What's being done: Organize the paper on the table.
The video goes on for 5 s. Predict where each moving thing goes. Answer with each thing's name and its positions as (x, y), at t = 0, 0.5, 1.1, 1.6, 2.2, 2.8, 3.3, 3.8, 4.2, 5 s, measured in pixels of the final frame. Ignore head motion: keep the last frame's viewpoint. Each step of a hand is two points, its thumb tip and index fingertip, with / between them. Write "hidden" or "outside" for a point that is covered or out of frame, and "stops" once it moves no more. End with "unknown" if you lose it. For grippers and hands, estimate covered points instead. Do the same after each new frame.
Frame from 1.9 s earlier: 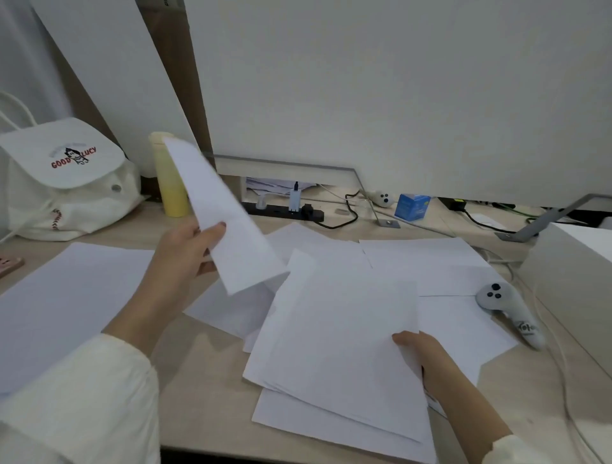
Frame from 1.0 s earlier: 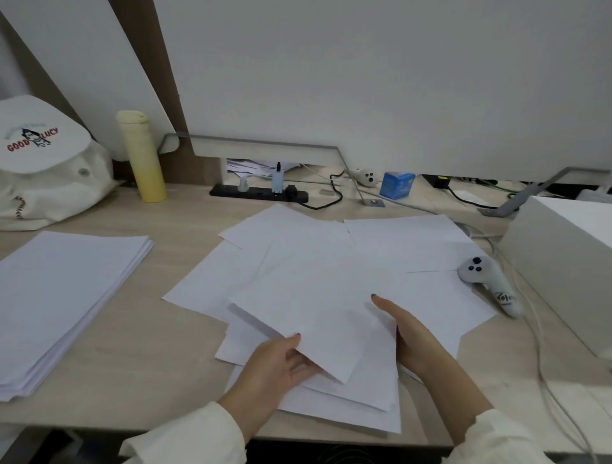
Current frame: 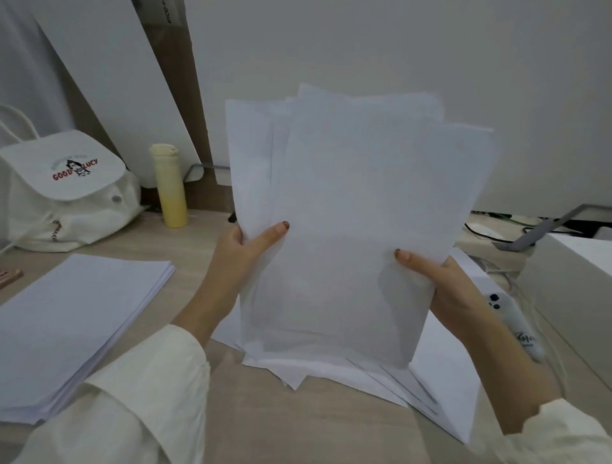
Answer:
stack of white paper: (339, 230) (340, 274) (344, 275) (295, 279) (149, 289) (128, 325) (105, 320) (98, 318) (97, 320) (77, 321)
left hand: (284, 221)/(275, 212) (294, 236)/(283, 223) (292, 307)/(279, 295) (196, 280)/(206, 271) outside outside outside/(36, 362) outside/(41, 359) outside/(56, 363) (116, 380)/(142, 338)
right hand: (400, 254)/(388, 236) (412, 247)/(398, 231) (385, 318)/(375, 302) (327, 306)/(320, 317) (134, 306)/(124, 311) (92, 339)/(94, 339) (72, 376)/(76, 366) (51, 396)/(36, 393) (40, 398)/(34, 406) (251, 325)/(235, 331)

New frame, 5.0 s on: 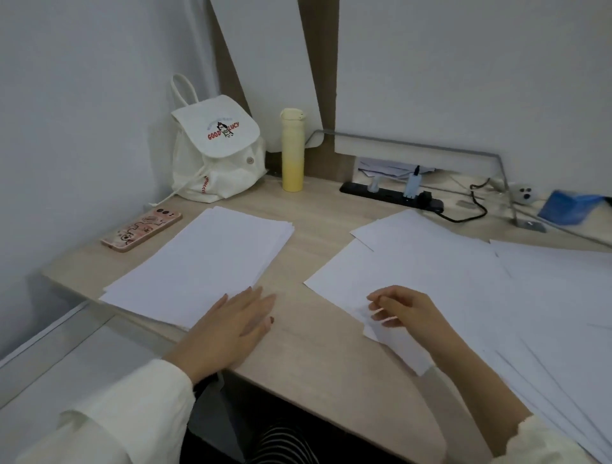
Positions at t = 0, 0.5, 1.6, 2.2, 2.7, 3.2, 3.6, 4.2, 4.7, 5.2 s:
loose bunch of white papers: (459, 292) (437, 306) (426, 315) (435, 346) (409, 331) (389, 327) (391, 330) (398, 320) (382, 318) (361, 322)
left hand: (276, 321)/(282, 288) (387, 294)/(353, 262) (357, 307)/(354, 294) (373, 246)/(381, 232) (366, 293)/(371, 283) (359, 288)/(334, 272) (366, 285)/(330, 263) (375, 285)/(347, 285) (386, 313)/(368, 304) (317, 298)/(319, 302)
right hand: (382, 300)/(367, 302) (529, 383)/(557, 346) (492, 285)/(464, 289) (563, 340)/(576, 330) (534, 309)/(564, 297) (565, 298)/(559, 301) (503, 342)/(484, 343) (556, 338)/(564, 339) (469, 326)/(459, 317) (488, 324)/(479, 315)

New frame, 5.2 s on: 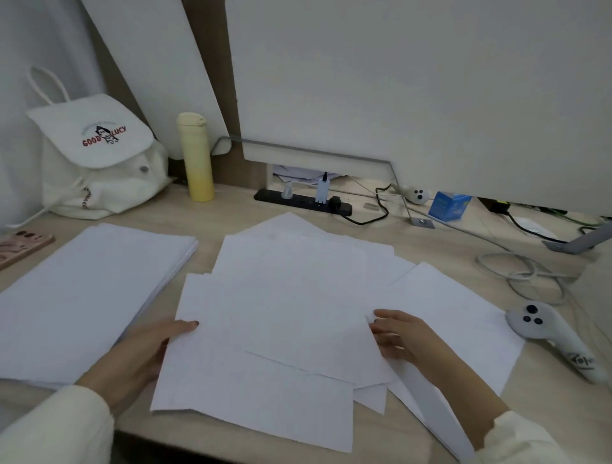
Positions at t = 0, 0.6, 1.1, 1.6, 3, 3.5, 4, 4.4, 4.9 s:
loose bunch of white papers: (282, 330) (271, 307) (268, 315) (266, 304) (281, 278) (270, 339) (269, 319) (277, 345) (293, 328)
left hand: (202, 323)/(211, 324) (199, 327)/(206, 317) (169, 303)/(192, 313) (216, 339)/(221, 332) (192, 336)/(203, 323) (192, 329)/(193, 312) (175, 333)/(184, 322) (177, 310)/(193, 311) (249, 270)/(242, 273)
right hand: (372, 321)/(368, 313) (337, 320)/(331, 299) (327, 333)/(323, 319) (317, 334)/(301, 337) (354, 305)/(344, 287) (348, 350)/(337, 331) (346, 345)/(345, 325) (374, 349)/(360, 338) (357, 356)/(343, 331)

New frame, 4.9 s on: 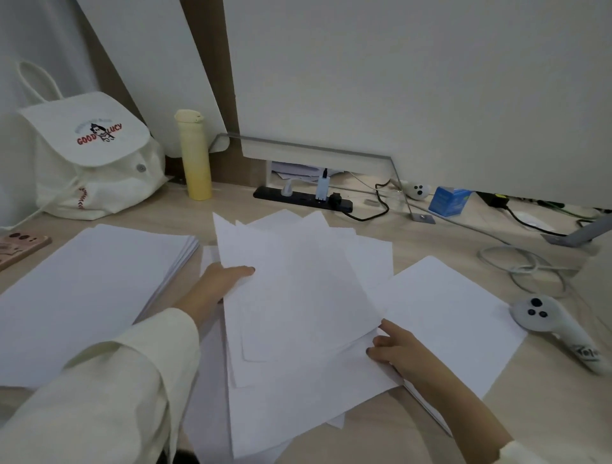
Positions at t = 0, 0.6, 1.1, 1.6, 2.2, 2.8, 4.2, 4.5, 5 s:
loose bunch of white papers: (301, 325) (253, 314) (285, 322) (327, 159) (340, 248) (320, 319) (290, 309) (291, 309) (284, 311)
left hand: (256, 268)/(248, 271) (191, 270)/(201, 261) (247, 270)/(250, 266) (258, 168)/(237, 143) (262, 238)/(275, 243) (217, 288)/(212, 296) (241, 285)/(240, 284) (232, 280)/(233, 282) (242, 282)/(242, 283)
right hand: (368, 352)/(352, 327) (347, 323)/(343, 325) (348, 288)/(328, 290) (402, 206)/(393, 188) (391, 263)/(383, 256) (381, 304)/(373, 304) (335, 243)/(339, 253) (345, 252)/(356, 250) (336, 289)/(336, 298)

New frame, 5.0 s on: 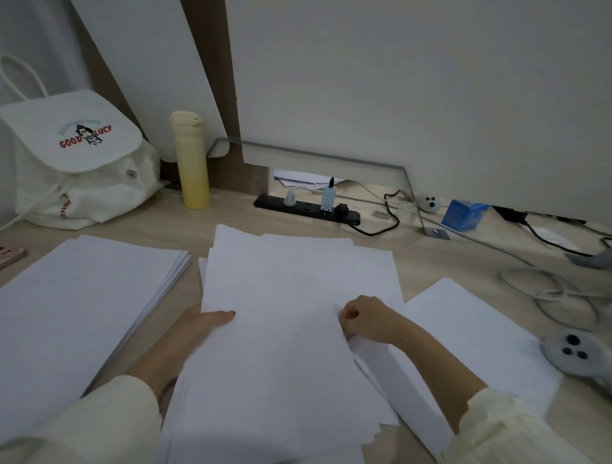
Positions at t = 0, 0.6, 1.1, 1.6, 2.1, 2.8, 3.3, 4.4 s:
loose bunch of white papers: (282, 344) (267, 368) (269, 391) (267, 388) (265, 384) (289, 405) (284, 396) (370, 258)
thin pile of white paper: (469, 349) (445, 367) (443, 318) (441, 315) (440, 313) (326, 395) hidden hidden
left hand: (234, 309)/(235, 309) (207, 346)/(213, 338) (210, 358)/(213, 346) (217, 347)/(220, 341) (215, 347)/(217, 340) (197, 318)/(220, 327) (242, 368)/(234, 355) (285, 316)/(283, 261)
right hand: (343, 319)/(342, 330) (500, 382)/(514, 380) (481, 362)/(471, 370) (430, 375)/(431, 339) (436, 380)/(434, 364) (366, 408)/(360, 408) (353, 409)/(332, 391) (463, 297)/(439, 262)

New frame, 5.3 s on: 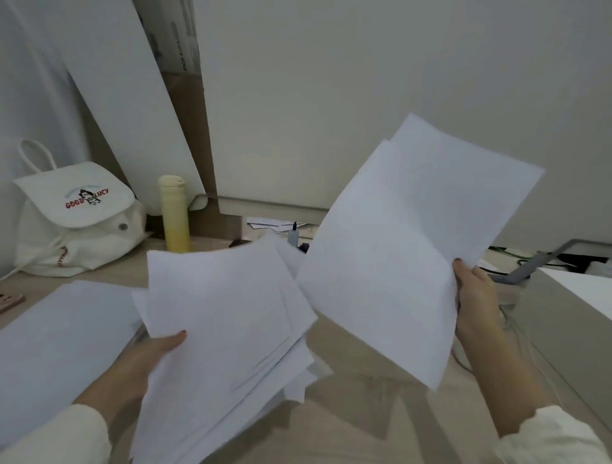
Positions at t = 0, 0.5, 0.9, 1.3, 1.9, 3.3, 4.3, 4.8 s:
loose bunch of white papers: (225, 344) (253, 376) (252, 369) (258, 278) (306, 261) (258, 219) (287, 366) (279, 358)
left hand: (187, 333)/(189, 321) (204, 353)/(210, 349) (215, 362)/(212, 354) (207, 290)/(215, 271) (256, 269)/(253, 260) (215, 218)/(210, 213) (186, 325)/(177, 309) (212, 318)/(198, 307)
right hand: (453, 259)/(446, 251) (343, 329)/(334, 327) (312, 337)/(333, 321) (347, 278)/(335, 277) (381, 248)/(363, 241) (356, 279)/(355, 268) (392, 356)/(411, 346) (362, 333)/(372, 320)

